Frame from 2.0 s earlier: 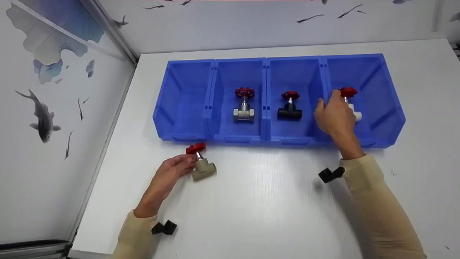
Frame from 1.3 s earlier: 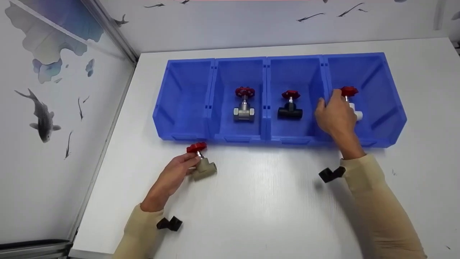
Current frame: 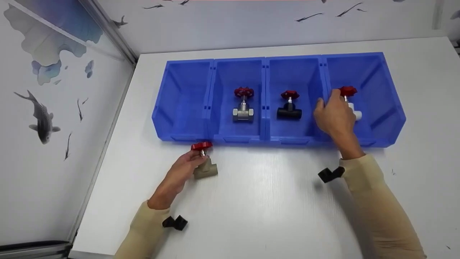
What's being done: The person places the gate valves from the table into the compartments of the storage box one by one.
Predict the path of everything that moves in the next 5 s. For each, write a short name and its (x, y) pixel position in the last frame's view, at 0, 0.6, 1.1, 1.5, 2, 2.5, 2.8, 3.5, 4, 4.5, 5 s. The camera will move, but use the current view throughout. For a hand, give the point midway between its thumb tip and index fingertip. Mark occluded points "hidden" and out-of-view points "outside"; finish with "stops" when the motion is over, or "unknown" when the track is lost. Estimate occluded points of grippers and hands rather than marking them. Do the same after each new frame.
beige gate valve with red handwheel: (204, 161) (202, 161) (201, 160) (201, 160) (200, 159) (198, 158) (195, 156) (188, 147) (185, 139) (185, 132) (186, 125)
left hand: (211, 155) (209, 153) (208, 153) (207, 153) (207, 151) (205, 150) (201, 149) (192, 140) (189, 132) (189, 127) (190, 120)

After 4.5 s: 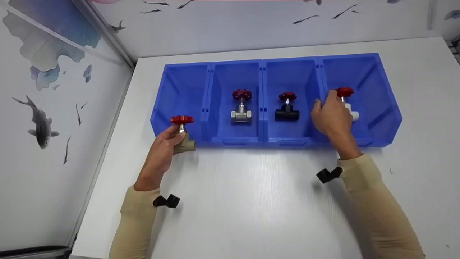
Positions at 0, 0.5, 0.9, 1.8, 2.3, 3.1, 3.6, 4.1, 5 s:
beige gate valve with red handwheel: (183, 135) (184, 128) (183, 123) (184, 116) (185, 112) (188, 109) (191, 111) stops
left hand: (187, 129) (189, 122) (187, 117) (189, 111) (190, 107) (193, 105) (197, 106) (198, 107) (200, 107)

